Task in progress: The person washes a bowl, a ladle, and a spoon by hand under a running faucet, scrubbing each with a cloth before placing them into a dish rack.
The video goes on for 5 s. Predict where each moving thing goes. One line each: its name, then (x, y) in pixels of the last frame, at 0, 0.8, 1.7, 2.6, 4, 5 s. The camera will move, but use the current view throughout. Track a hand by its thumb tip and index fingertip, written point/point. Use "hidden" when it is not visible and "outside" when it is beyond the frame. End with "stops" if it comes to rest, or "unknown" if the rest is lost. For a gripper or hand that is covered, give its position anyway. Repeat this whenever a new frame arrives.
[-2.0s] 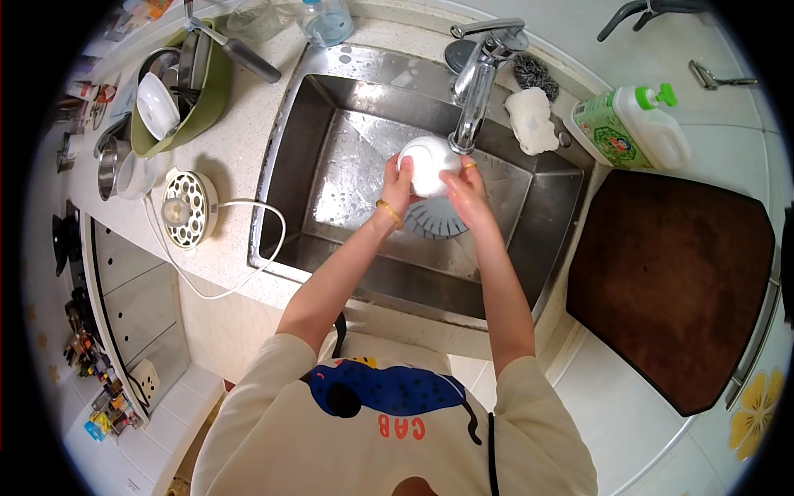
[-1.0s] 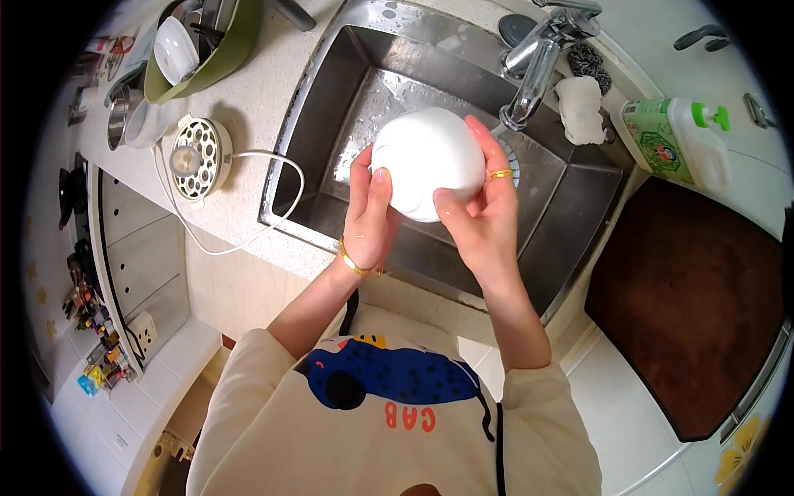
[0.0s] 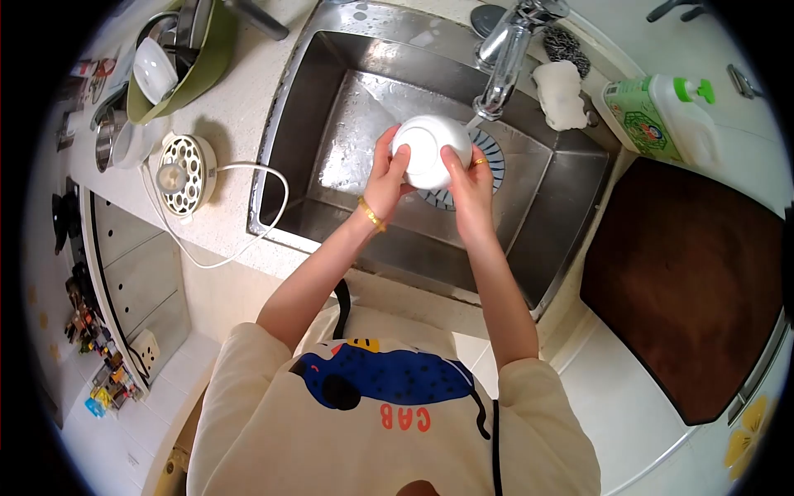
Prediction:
small white bowl with pink flowers: (431, 151) (448, 143) (415, 134) (383, 149) (448, 131) (417, 141)
left hand: (404, 145)/(400, 129) (447, 121)/(450, 122) (397, 167)/(388, 95) (363, 205)/(353, 100) (432, 134)/(432, 127) (396, 146)/(393, 129)
right hand: (446, 149)/(451, 140) (474, 145)/(484, 133) (401, 115)/(384, 108) (369, 135)/(331, 125) (453, 126)/(454, 118) (438, 138)/(446, 128)

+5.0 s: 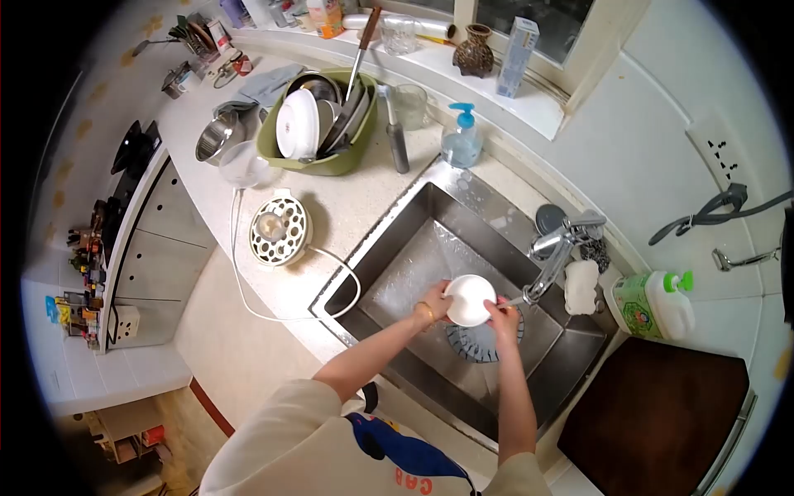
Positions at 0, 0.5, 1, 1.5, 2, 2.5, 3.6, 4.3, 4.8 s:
small white bowl with pink flowers: (469, 300) (503, 320) (497, 307) (495, 307) (498, 309) (505, 308) (487, 312) (484, 311) (475, 303)
left hand: (453, 298)/(454, 285) (510, 329)/(513, 327) (488, 296)/(496, 316) (495, 282)/(501, 279) (489, 294)/(495, 285) (503, 304)/(503, 293) (471, 311)/(473, 295) (465, 306)/(471, 288) (458, 302)/(463, 282)
right hand: (486, 303)/(492, 296) (518, 311)/(521, 303) (534, 308)/(515, 297) (521, 317)/(512, 307) (508, 316)/(507, 308) (492, 326)/(501, 323) (513, 319)/(504, 311) (506, 317)/(500, 310) (498, 307)/(491, 301)

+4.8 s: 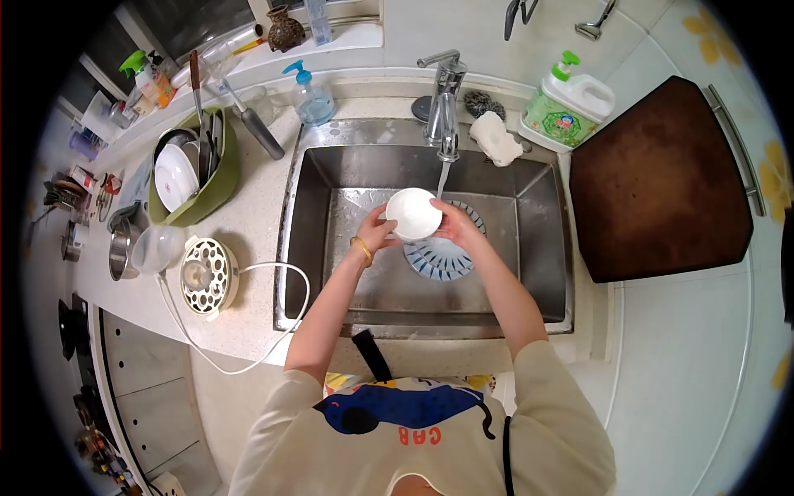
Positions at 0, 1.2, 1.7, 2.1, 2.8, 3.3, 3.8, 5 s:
small white bowl with pink flowers: (413, 213) (437, 203) (420, 268) (421, 279) (405, 251) (275, 141) (160, 119) (193, 159)
stack of white and steel dishes: (177, 175) (177, 175) (177, 175) (177, 175) (177, 175) (177, 187) (155, 198) (167, 201)
left hand: (397, 222)/(390, 206) (409, 189)/(436, 204) (384, 261)/(387, 249) (372, 271)/(367, 267) (182, 131)/(187, 117) (184, 171)/(196, 150) (177, 182)/(162, 149) (168, 178)/(167, 157)
right hand: (434, 200)/(427, 205) (462, 187)/(456, 185) (432, 268)/(427, 253) (440, 265)/(441, 255) (422, 249)/(416, 231) (284, 125)/(284, 103) (160, 100)/(159, 99) (175, 147)/(178, 152)

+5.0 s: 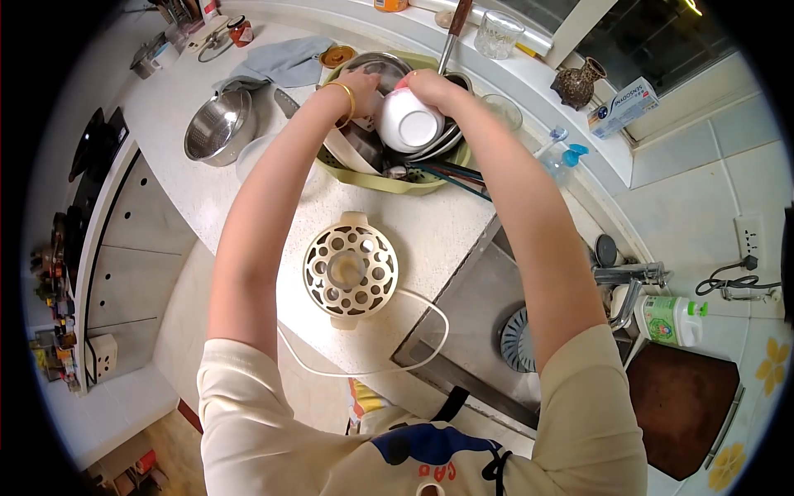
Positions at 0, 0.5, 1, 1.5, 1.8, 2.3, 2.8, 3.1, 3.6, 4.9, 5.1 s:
small white bowl with pink flowers: (411, 120) (408, 124) (383, 120) (391, 122) (400, 122) (411, 121) stops
steel ladle with wooden handle: (447, 52) (447, 52) (419, 62) (427, 57) (454, 38) (550, 352) (589, 331) (581, 327) (584, 346) (583, 381) (587, 381)
white dishcloth sponge: (625, 308) (625, 308) (625, 308) (625, 308) (625, 308) (625, 308) (625, 308) (625, 308) (625, 308) (613, 341) (599, 347)
left hand: (364, 114)/(376, 85) (424, 129)/(409, 105) (400, 101)/(397, 94) (408, 109)/(406, 100) (414, 110)/(411, 99) (411, 95)/(417, 83) (562, 313)/(566, 298) (558, 320)/(558, 307) (590, 317)/(590, 310) (599, 339)/(597, 339) (600, 345)/(601, 331)
right hand: (398, 86)/(393, 91) (412, 94)/(415, 98) (419, 69)/(426, 63) (423, 78)/(432, 67) (444, 14)/(443, 32) (569, 375)/(566, 370) (594, 340)/(597, 348) (576, 313)/(572, 320) (581, 345)/(577, 339) (621, 342)/(630, 328) (596, 364)/(615, 348)

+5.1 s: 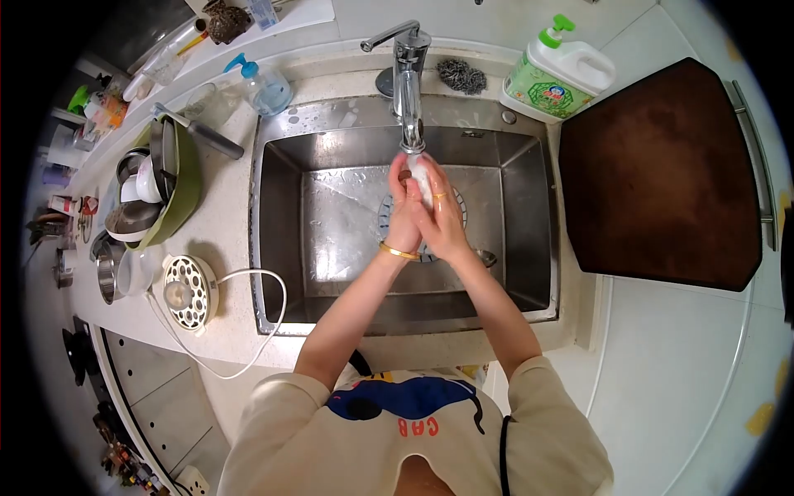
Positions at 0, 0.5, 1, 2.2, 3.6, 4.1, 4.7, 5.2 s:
steel ladle with wooden handle: (444, 227) (432, 225) (425, 242) (391, 234) (393, 227) (397, 262) (404, 254) (437, 224)
white dishcloth sponge: (421, 179) (428, 192) (423, 239) (426, 248) (474, 209) (490, 215) (417, 248) (382, 251)
left hand: (406, 176)/(410, 159) (408, 190)/(420, 177) (376, 169)/(380, 203) (244, 175)/(251, 216) (282, 255)/(313, 230) (326, 289)/(321, 281) (337, 272)/(332, 270) (377, 267)/(363, 238)
right hand: (411, 202)/(423, 164) (423, 190)/(423, 185) (399, 244)/(408, 231) (426, 254)/(417, 230) (480, 212)/(475, 196) (477, 188)/(474, 195) (410, 264)/(418, 240) (373, 267)/(373, 251)

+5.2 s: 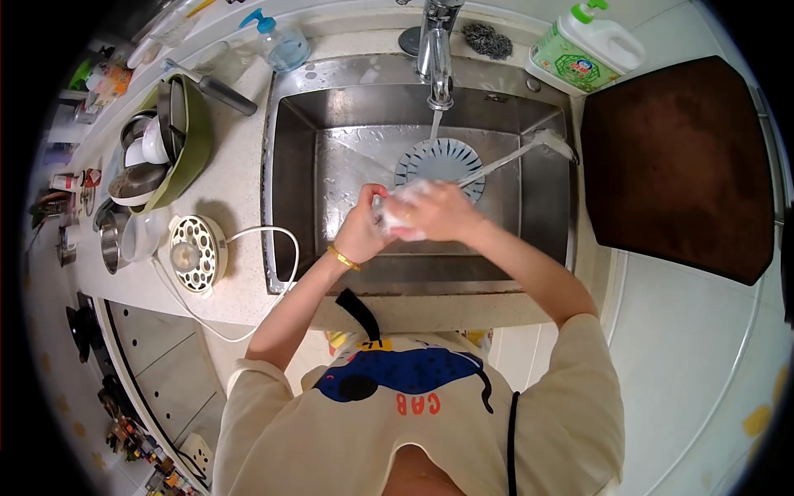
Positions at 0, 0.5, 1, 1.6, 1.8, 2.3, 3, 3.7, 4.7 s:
steel ladle with wooden handle: (463, 182) (444, 198) (448, 200) (409, 207) (393, 203) (392, 210) (413, 210) (472, 210) (416, 206)
white dishcloth sponge: (403, 207) (497, 170) (466, 182) (433, 190) (465, 209) (446, 161) (455, 197) (488, 196) (484, 196)
left hand: (398, 223)/(384, 194) (386, 243)/(362, 243) (401, 261)/(384, 256) (421, 214)/(414, 218) (391, 216)/(380, 215) (387, 222)/(369, 223) (408, 224)/(392, 223) (430, 195)/(437, 191) (329, 137)/(319, 184)
right hand: (395, 223)/(396, 206) (472, 159)/(485, 163) (483, 150)/(473, 154) (437, 152)/(432, 152) (466, 178)/(462, 179) (434, 141)/(436, 149) (488, 160)/(464, 151) (530, 147)/(492, 176) (459, 190)/(457, 181)

